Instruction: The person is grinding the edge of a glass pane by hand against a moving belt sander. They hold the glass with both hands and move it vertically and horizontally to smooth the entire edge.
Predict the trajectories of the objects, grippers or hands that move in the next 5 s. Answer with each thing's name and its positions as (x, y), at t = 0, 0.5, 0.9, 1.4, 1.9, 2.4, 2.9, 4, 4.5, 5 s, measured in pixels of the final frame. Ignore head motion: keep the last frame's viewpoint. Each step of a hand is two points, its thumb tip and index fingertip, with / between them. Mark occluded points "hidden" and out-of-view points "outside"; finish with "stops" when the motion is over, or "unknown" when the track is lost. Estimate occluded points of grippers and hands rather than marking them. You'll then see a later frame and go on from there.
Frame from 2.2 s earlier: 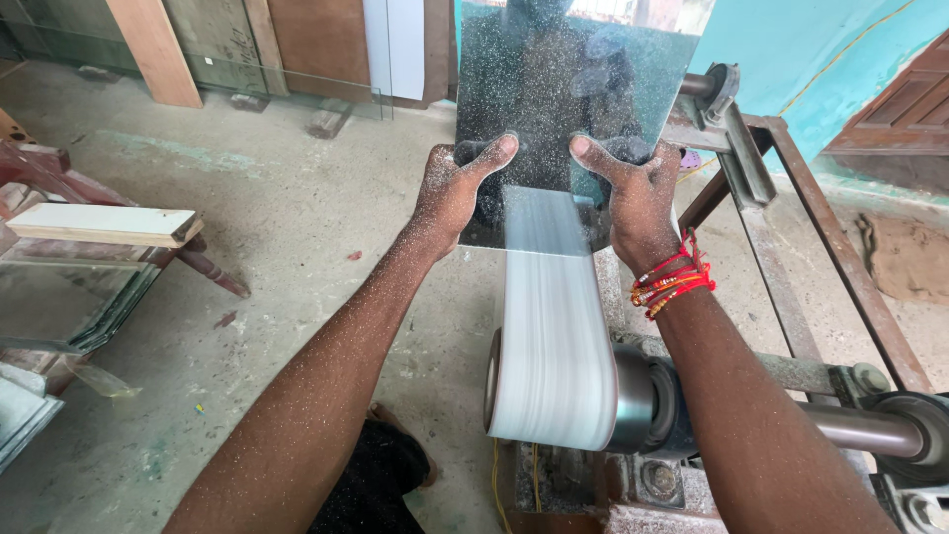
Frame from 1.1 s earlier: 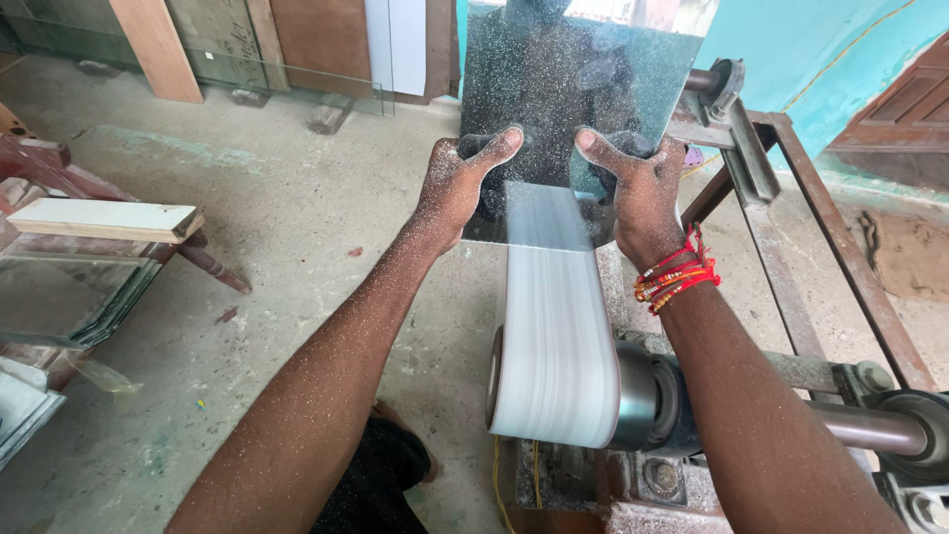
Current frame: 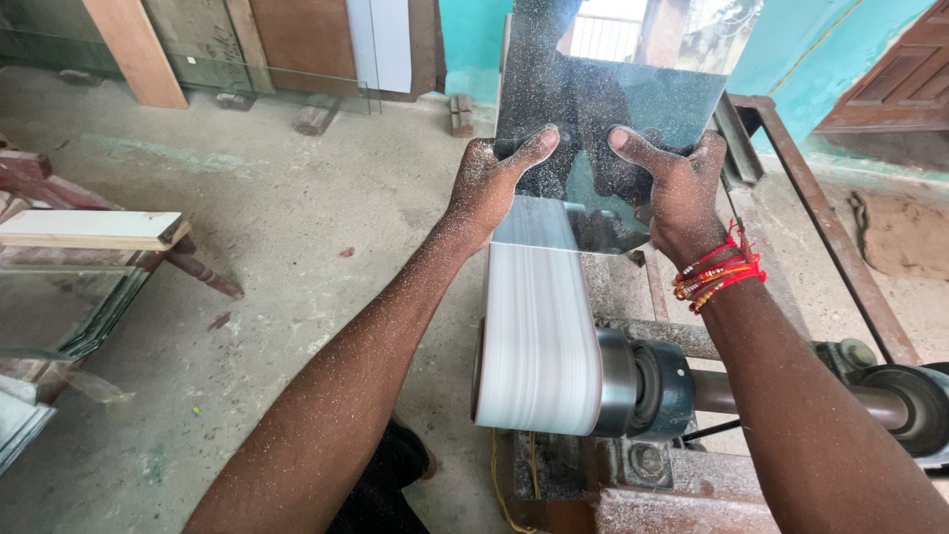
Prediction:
rectangular mirrored glass pane: (609, 107) (613, 111) (616, 108) (621, 106) (618, 109) (583, 111) (545, 106) (573, 111) (616, 114) (610, 109)
left hand: (554, 142)/(549, 161) (559, 146)/(556, 167) (557, 144)/(558, 162) (560, 143)/(558, 169) (557, 143)/(551, 174) (527, 142)/(518, 155) (496, 145)/(498, 158) (520, 143)/(516, 162) (557, 147)/(534, 187) (549, 145)/(551, 166)
right hand: (614, 140)/(635, 121) (620, 142)/(641, 117) (620, 140)/(637, 122) (623, 142)/(642, 131) (622, 141)/(640, 119) (592, 138)/(613, 120) (558, 136)/(579, 122) (585, 139)/(600, 136) (626, 141)/(663, 141) (619, 142)/(631, 137)

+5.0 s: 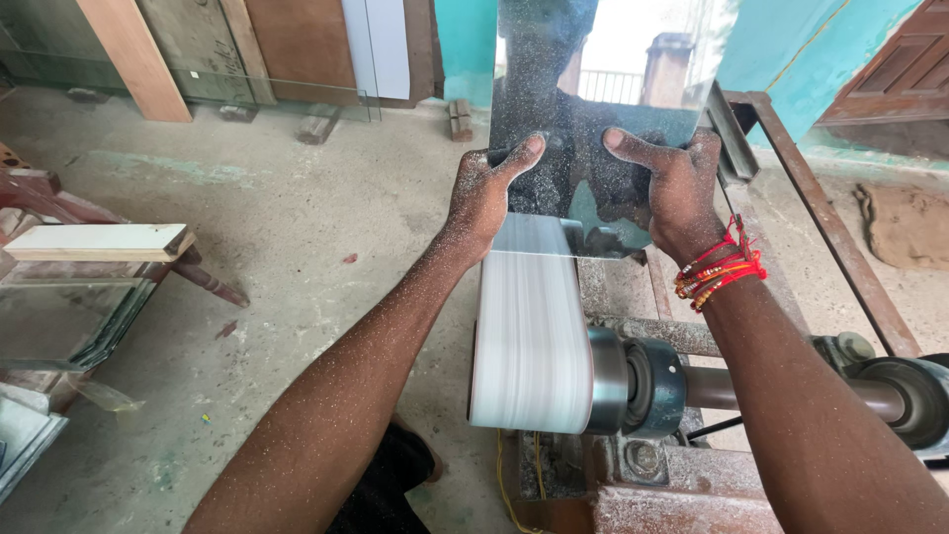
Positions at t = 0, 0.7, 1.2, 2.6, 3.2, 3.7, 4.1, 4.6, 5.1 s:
rectangular mirrored glass pane: (599, 108) (603, 114) (569, 111) (596, 113) (601, 115) (576, 117) (555, 117) (535, 115) (581, 122)
left hand: (541, 146)/(544, 167) (540, 147)/(545, 158) (508, 147)/(520, 165) (534, 151)/(536, 174) (540, 152)/(541, 181) (515, 152)/(522, 170) (499, 151)/(508, 170) (481, 147)/(486, 163) (523, 152)/(525, 180)
right hand: (609, 141)/(622, 136) (612, 145)/(630, 125) (582, 144)/(596, 121) (604, 148)/(615, 136) (615, 148)/(626, 139) (588, 148)/(598, 131) (571, 146)/(580, 137) (554, 133)/(581, 126) (595, 146)/(608, 133)

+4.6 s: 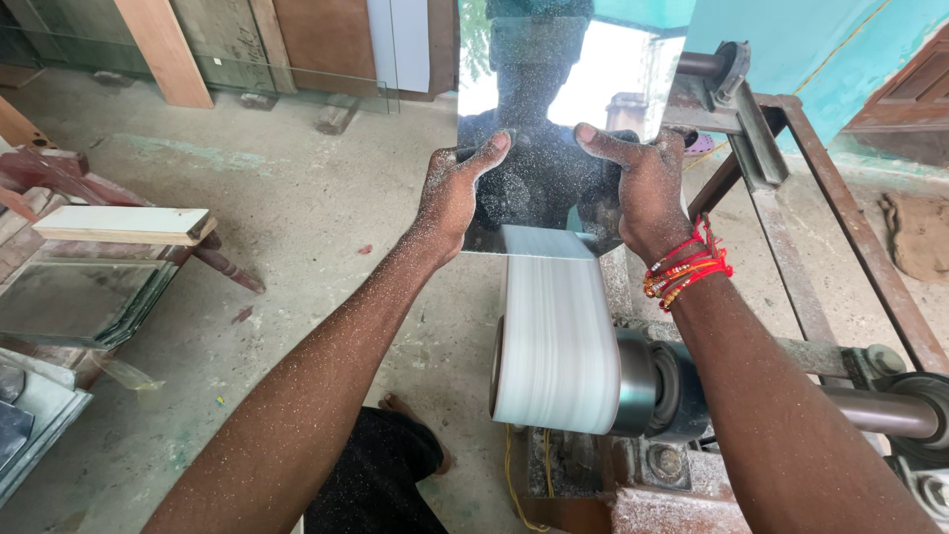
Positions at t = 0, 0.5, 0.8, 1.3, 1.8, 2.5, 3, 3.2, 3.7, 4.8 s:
rectangular mirrored glass pane: (564, 110) (610, 118) (642, 118) (636, 112) (592, 114) (567, 114) (637, 119) (656, 118) (641, 117) (577, 111)
left hand: (507, 141)/(510, 158) (549, 147)/(549, 176) (575, 150)/(578, 166) (565, 146)/(566, 171) (530, 144)/(519, 161) (510, 141)/(503, 152) (567, 152)/(568, 170) (582, 151)/(586, 165) (569, 151)/(573, 169) (510, 151)/(521, 164)
right hand: (583, 128)/(611, 122) (625, 143)/(638, 130) (653, 146)/(672, 162) (646, 145)/(659, 133) (610, 137)/(627, 133) (587, 133)/(616, 127) (649, 145)/(664, 150) (666, 146)/(681, 144) (657, 145)/(670, 128) (595, 141)/(607, 119)

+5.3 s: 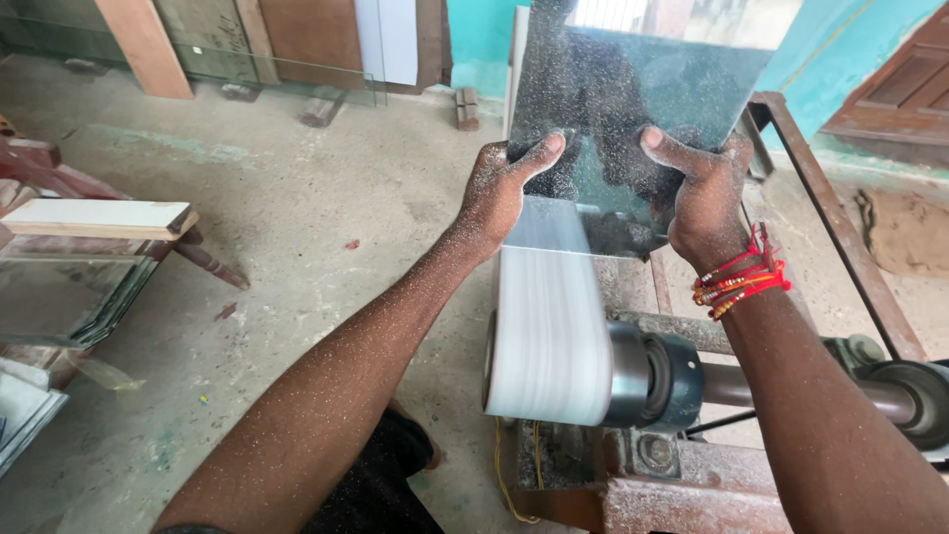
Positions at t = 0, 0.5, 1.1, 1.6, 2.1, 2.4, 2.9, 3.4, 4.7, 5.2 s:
rectangular mirrored glass pane: (641, 108) (652, 106) (611, 109) (555, 100) (559, 82) (591, 79) (627, 120) (636, 140) (686, 67) (672, 62)
left hand: (558, 144)/(566, 159) (574, 142)/(578, 164) (546, 142)/(552, 157) (497, 138)/(507, 149) (492, 129)/(497, 147) (489, 11)/(510, 62) (644, 245)/(622, 101) (587, 61)/(600, 107) (611, 138)/(604, 138) (591, 135)/(580, 152)
right hand: (645, 141)/(663, 110) (657, 137)/(674, 106) (632, 133)/(645, 131) (581, 121)/(607, 112) (574, 113)/(587, 98) (632, 78)/(634, 83) (667, 132)/(639, 164) (658, 157)/(652, 188) (650, 149)/(691, 118) (667, 119)/(687, 107)

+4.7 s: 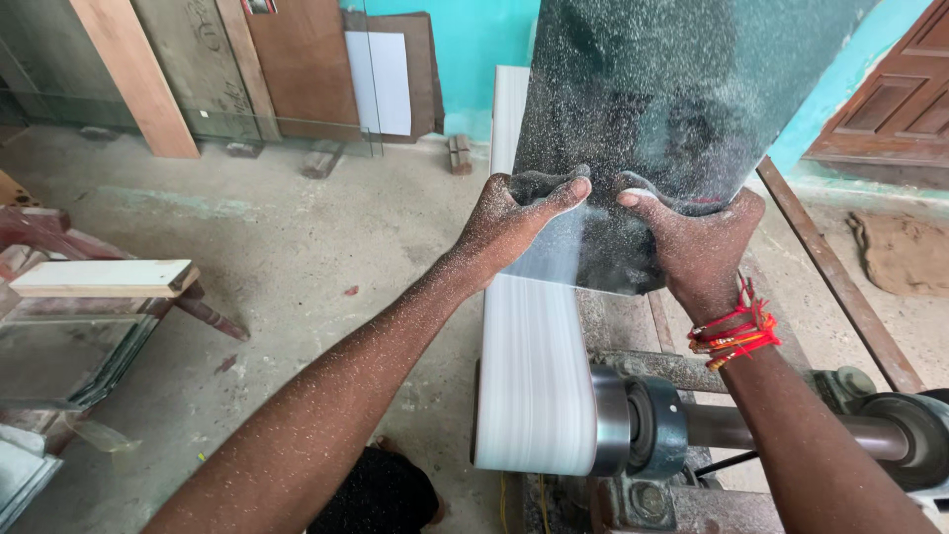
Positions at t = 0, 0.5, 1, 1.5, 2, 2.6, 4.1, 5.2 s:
rectangular mirrored glass pane: (652, 126) (640, 121) (620, 122) (647, 117) (623, 119) (635, 118) (619, 125) (622, 140)
left hand: (587, 192)/(582, 190) (569, 188)/(561, 202) (554, 191)/(550, 197) (565, 178)/(565, 170) (529, 145)/(530, 137) (537, 153)/(527, 200) (526, 163)/(545, 186) (536, 156)/(549, 180)
right hand: (625, 200)/(662, 170) (640, 172)/(660, 158) (606, 207)/(636, 155) (608, 200)/(655, 140) (596, 186)/(638, 129) (605, 189)/(647, 133) (593, 195)/(631, 137) (602, 188)/(626, 143)

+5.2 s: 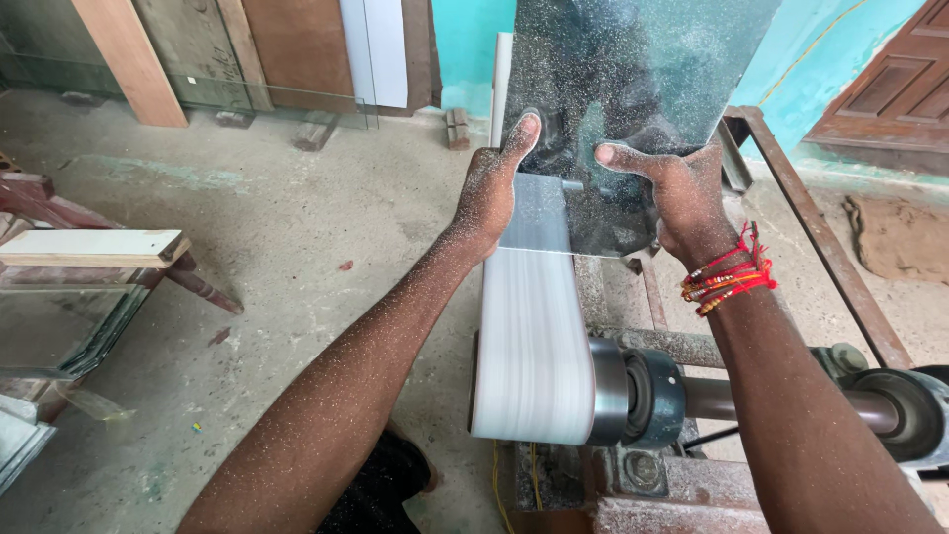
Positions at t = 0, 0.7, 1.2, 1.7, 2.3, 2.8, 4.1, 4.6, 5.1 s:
left hand: (534, 124)/(546, 152) (530, 125)/(539, 152) (528, 123)/(525, 135) (534, 122)/(522, 134) (527, 119)/(535, 144) (527, 118)/(522, 132) (531, 119)/(530, 134) (529, 120)/(524, 136) (525, 117)/(522, 137)

